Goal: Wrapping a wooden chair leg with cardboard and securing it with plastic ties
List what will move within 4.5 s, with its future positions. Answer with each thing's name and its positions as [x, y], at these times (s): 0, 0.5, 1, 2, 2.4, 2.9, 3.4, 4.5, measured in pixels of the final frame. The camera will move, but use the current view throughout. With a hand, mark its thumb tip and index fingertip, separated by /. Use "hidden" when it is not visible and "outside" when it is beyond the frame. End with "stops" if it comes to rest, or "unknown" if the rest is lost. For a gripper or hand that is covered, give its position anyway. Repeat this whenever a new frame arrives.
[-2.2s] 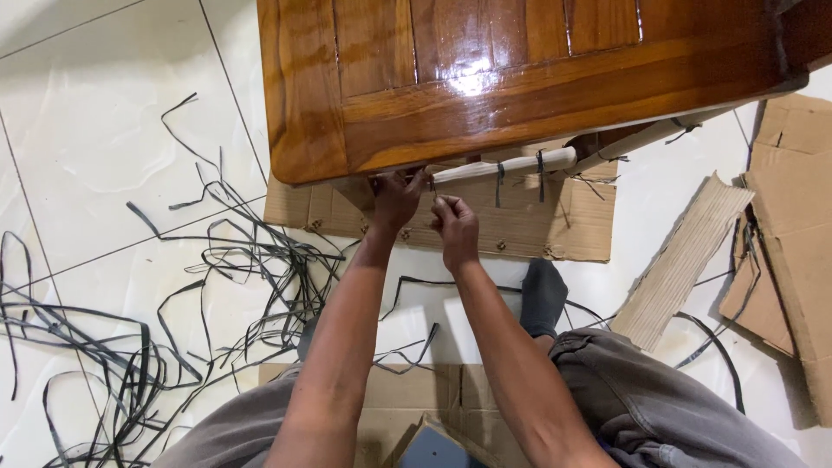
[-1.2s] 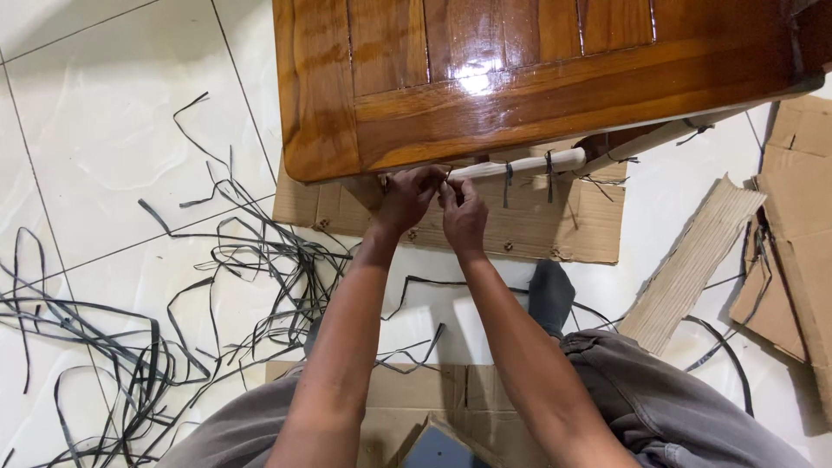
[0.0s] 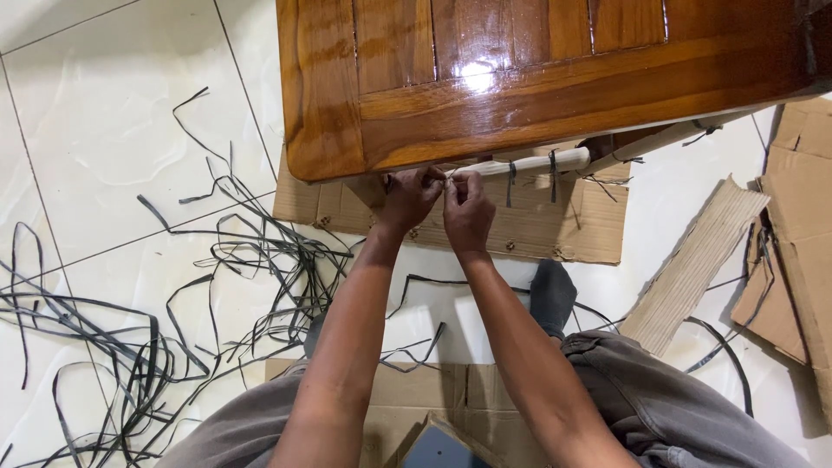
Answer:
right hand: [450, 181]/[451, 178] [446, 181]/[446, 181] [444, 185]/[445, 184] [448, 185]/[442, 184] [446, 184]/[443, 183] [446, 191]/[446, 191] [446, 204]/[444, 206] [443, 206]/[444, 211]

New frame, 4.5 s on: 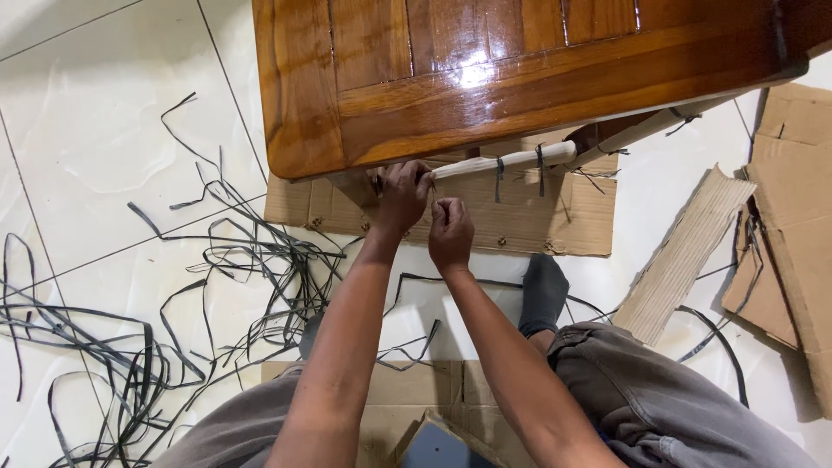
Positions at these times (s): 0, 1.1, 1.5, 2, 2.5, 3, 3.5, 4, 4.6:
short black plastic tie: [433, 187] [408, 243] stops
left hand: [432, 175]/[428, 175] [432, 222]/[423, 183] [424, 283]/[422, 261] [419, 290]/[424, 276] [411, 307]/[416, 296] [425, 317]/[428, 307] [421, 318]/[422, 313] [407, 328]/[408, 320] [416, 325]/[415, 323]
right hand: [435, 202]/[437, 207] [440, 256]/[440, 256] [441, 277]/[442, 277] [435, 296]/[438, 297] [433, 319]/[434, 319] [453, 325]/[453, 323] [449, 321]/[449, 318] [432, 328]/[433, 327] [438, 323]/[438, 323]

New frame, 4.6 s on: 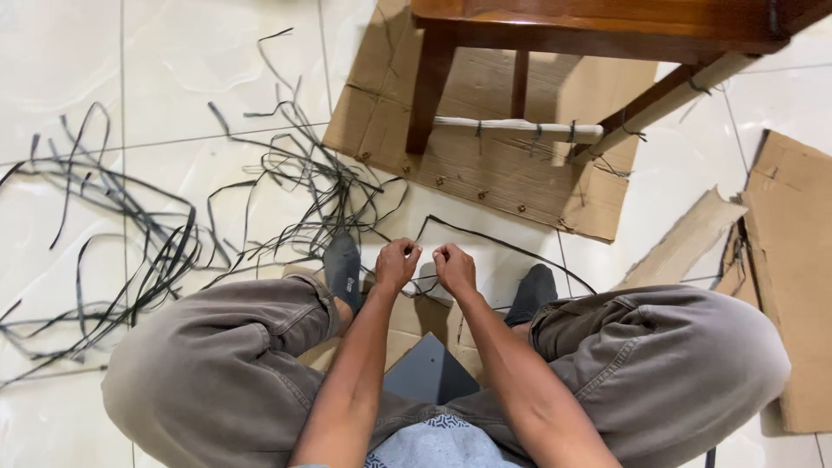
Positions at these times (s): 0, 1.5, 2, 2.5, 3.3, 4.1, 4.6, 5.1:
varnished wooden chair: [578, 36] [578, 36] [578, 36] [578, 36] [578, 36] [578, 36] [578, 36] outside
corrugated cardboard strip: [682, 243] [679, 258] [643, 232] [528, 198] [374, 63] [395, 59] [399, 63] [401, 66]
left hand: [418, 250]/[416, 252] [475, 260]/[472, 261] [488, 249]/[484, 249] [479, 209]/[479, 201] [416, 123]/[387, 89] [429, 115]/[404, 70] [425, 112]/[403, 83] [424, 118]/[402, 92]
right hand: [436, 255]/[436, 257] [581, 290]/[583, 294] [552, 257]/[581, 252] [463, 260]/[458, 259] [446, 124]/[442, 109] [444, 108]/[463, 119] [481, 75]/[493, 76] [510, 44]/[522, 61]

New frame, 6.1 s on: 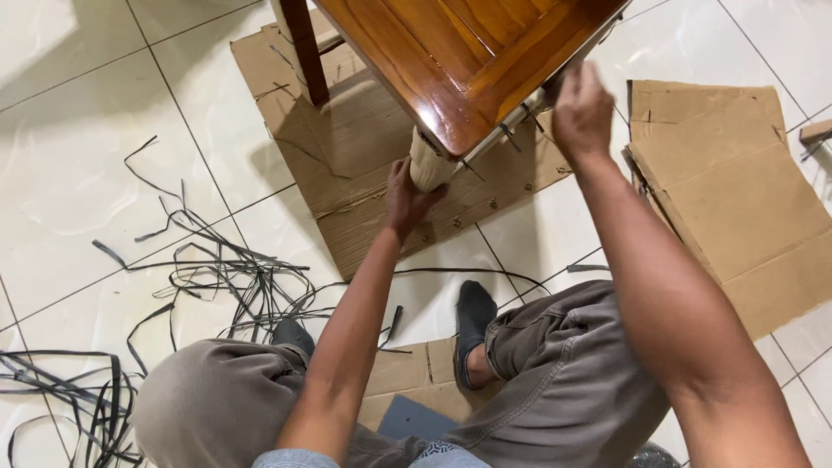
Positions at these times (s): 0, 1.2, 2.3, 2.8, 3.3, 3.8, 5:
varnished wooden chair: [462, 55] [472, 70] stops
corrugated cardboard strip: [430, 162] [443, 165] [444, 201] [436, 212] [405, 214] stops
left hand: [445, 188]/[421, 155] [443, 186]/[438, 166] [437, 205]/[433, 184] [430, 224]/[415, 184] [393, 259]/[372, 232] [353, 294]/[332, 281] [313, 290]/[314, 279]
right hand: [580, 65]/[566, 83] [414, 165]/[448, 144] [415, 193]/[464, 175] [405, 218]/[467, 187] [409, 273]/[437, 267] [379, 301]/[391, 291] [382, 310]/[386, 301]

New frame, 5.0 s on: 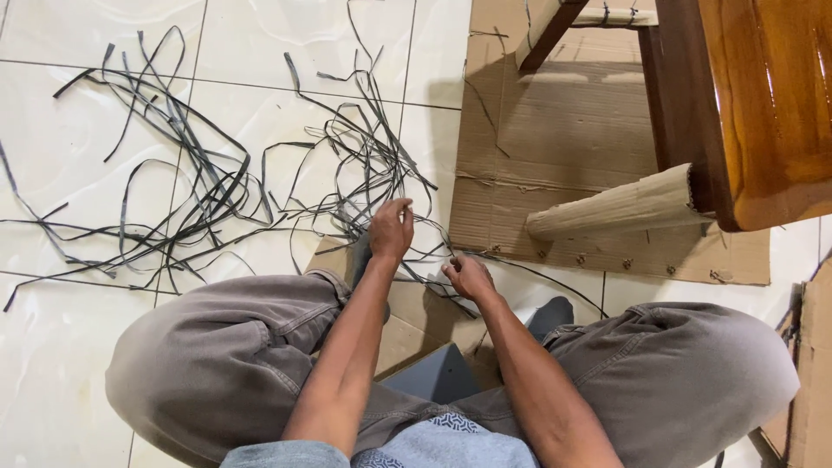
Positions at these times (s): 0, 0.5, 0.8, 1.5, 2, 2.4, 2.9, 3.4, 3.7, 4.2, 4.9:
tangled bunch of black plastic ties: [370, 162] [370, 162] [370, 162] [370, 162] [370, 162] [370, 162] [370, 162] [370, 162] [370, 162] [390, 191] [385, 194]
left hand: [406, 212]/[413, 203] [377, 223]/[370, 232] [354, 223]/[357, 229] [389, 248]/[373, 218] [376, 216]/[375, 211] [347, 182]/[333, 183] [358, 210]/[347, 195] [362, 251]/[359, 252] [362, 211]/[360, 211] [388, 188]/[382, 184] [298, 167]/[296, 171]
right hand: [446, 268]/[451, 263] [445, 268]/[449, 263] [445, 271]/[449, 264] [444, 275]/[449, 268] [444, 275]/[446, 271] [443, 274]/[446, 269] [442, 274]/[442, 267] [440, 273]/[442, 266] [440, 270]/[441, 264] [427, 235]/[426, 234] [437, 210]/[437, 215]

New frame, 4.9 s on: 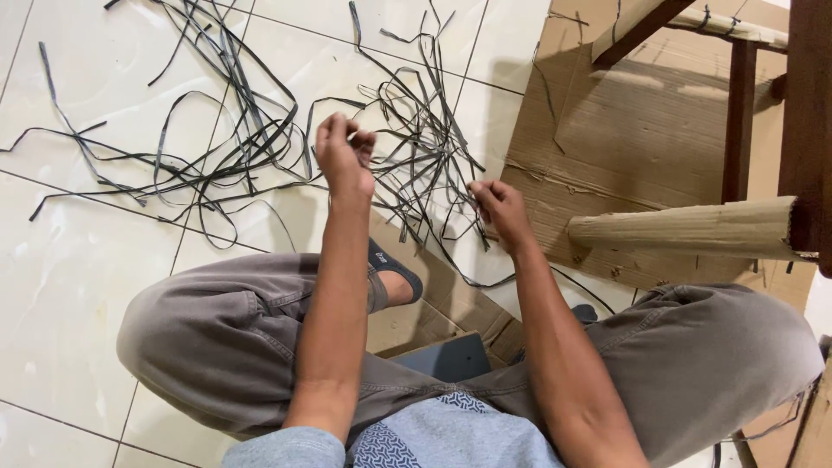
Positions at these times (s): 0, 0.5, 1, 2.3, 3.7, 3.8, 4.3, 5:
corrugated cardboard strip: [684, 229] [684, 229] [684, 229] [684, 229] [684, 229] [684, 229] [689, 223] [701, 222]
short black plastic tie: hidden hidden hidden [349, 179] [566, 189] [573, 204] [670, 272] [772, 287]
tangled bunch of black plastic ties: [422, 153] [421, 156] [426, 160] [425, 171] [480, 145] stops
left hand: [341, 111]/[339, 114] [344, 140]/[323, 130] [424, 226]/[412, 204] [354, 177]/[342, 166] [549, 208]/[549, 200] [565, 227]/[570, 220] [650, 253]/[656, 216] [754, 271]/[743, 211]
right hand: [471, 184]/[470, 189] [496, 186]/[486, 194] [502, 212]/[508, 214] [445, 250]/[454, 245] [574, 188]/[577, 180] [593, 195]/[592, 190] [688, 286]/[688, 281] [782, 293]/[791, 276]

